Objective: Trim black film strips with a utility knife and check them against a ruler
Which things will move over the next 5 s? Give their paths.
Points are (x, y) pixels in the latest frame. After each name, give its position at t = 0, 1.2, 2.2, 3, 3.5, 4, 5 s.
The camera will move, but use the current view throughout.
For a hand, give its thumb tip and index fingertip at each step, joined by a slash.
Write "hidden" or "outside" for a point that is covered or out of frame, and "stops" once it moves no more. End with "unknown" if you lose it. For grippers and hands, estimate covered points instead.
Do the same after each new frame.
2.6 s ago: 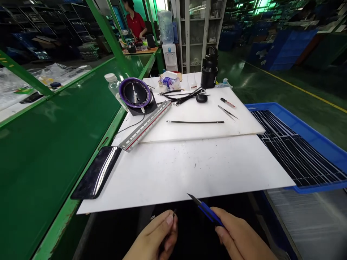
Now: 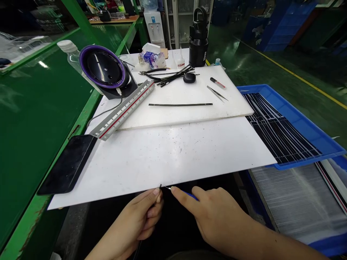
blue utility knife: (192, 196) (188, 192) (186, 196) stops
right hand: (199, 211)/(172, 189) (193, 208)/(168, 185) (195, 213)/(168, 185) (193, 211)/(168, 185) (193, 217)/(169, 187) (193, 211)/(168, 185) (193, 213)/(168, 186)

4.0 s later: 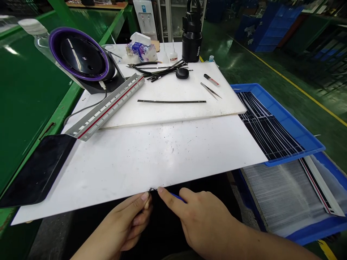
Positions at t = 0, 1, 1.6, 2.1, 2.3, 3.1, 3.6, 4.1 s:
blue utility knife: (179, 198) (179, 199) (180, 199) (162, 185) (156, 189) (155, 188) (178, 196) (177, 197)
black film strip: (150, 194) (150, 194) (148, 195) (141, 210) (139, 221) (151, 193) stops
left hand: (149, 191)/(142, 216) (150, 192)/(142, 215) (149, 195)/(142, 214) (146, 195)/(153, 211) (149, 194)/(153, 211) (151, 190)/(149, 211) stops
right hand: (185, 215)/(159, 189) (185, 217)/(159, 190) (186, 216)/(162, 191) (188, 207)/(164, 184) (182, 210)/(159, 187) (180, 207)/(158, 187) (181, 210)/(159, 187) (181, 210)/(159, 188)

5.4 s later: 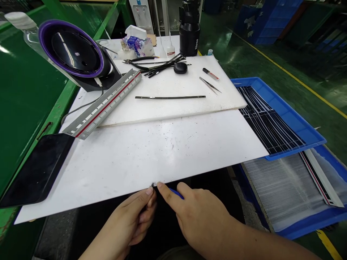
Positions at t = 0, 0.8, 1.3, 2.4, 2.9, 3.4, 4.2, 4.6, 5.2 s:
blue utility knife: (178, 194) (178, 194) (179, 191) (180, 187) (178, 192) (180, 190) (169, 176) (161, 184) (159, 183)
black film strip: (153, 188) (154, 188) (152, 190) (153, 188) (154, 189) (153, 189) (145, 208) (147, 210) (150, 207)
left hand: (154, 186)/(151, 208) (155, 186)/(150, 209) (152, 187)/(147, 207) (155, 187)/(147, 209) (154, 187)/(147, 208) (153, 188)/(147, 208) (149, 193)/(158, 207) (154, 189)/(157, 207) (155, 187)/(157, 209)
right hand: (181, 208)/(159, 183) (181, 209)/(158, 184) (183, 204)/(161, 183) (182, 202)/(160, 184) (183, 207)/(160, 185) (182, 203)/(160, 184) (191, 198)/(171, 175) (183, 207)/(163, 183) (179, 216)/(158, 188)

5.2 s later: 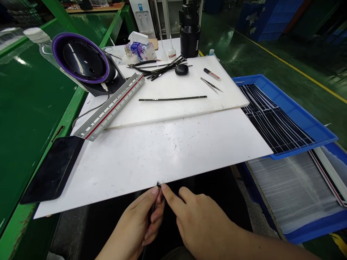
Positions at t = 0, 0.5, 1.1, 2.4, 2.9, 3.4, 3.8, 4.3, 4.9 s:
blue utility knife: (163, 181) (161, 181) (162, 182) (201, 179) (203, 182) (197, 186) (147, 188) (143, 190) (163, 197)
black film strip: (154, 204) (149, 205) (157, 195) hidden hidden (135, 204) (129, 216) (139, 194) (139, 195)
right hand: (182, 214)/(162, 186) (184, 204)/(164, 181) (184, 203)/(164, 182) (204, 189)/(194, 162) (205, 190)/(194, 168) (201, 196)/(187, 170) (169, 207)/(148, 187) (165, 211)/(144, 189) (171, 213)/(146, 189)

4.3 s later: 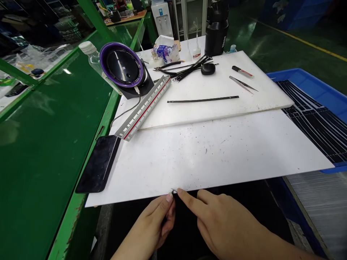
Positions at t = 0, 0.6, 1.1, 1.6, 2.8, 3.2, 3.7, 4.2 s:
blue utility knife: (176, 191) (196, 201) (177, 192) (177, 192) (177, 192) stops

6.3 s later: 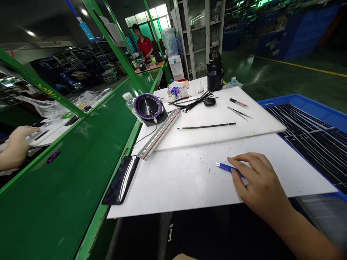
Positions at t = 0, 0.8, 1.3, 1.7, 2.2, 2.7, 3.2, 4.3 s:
blue utility knife: (232, 170) (247, 178) (247, 178) (247, 178) (247, 178) (241, 162) (210, 210) (202, 212)
black film strip: hidden hidden (204, 219) (213, 225) (207, 213) (180, 213) (180, 213) (183, 212)

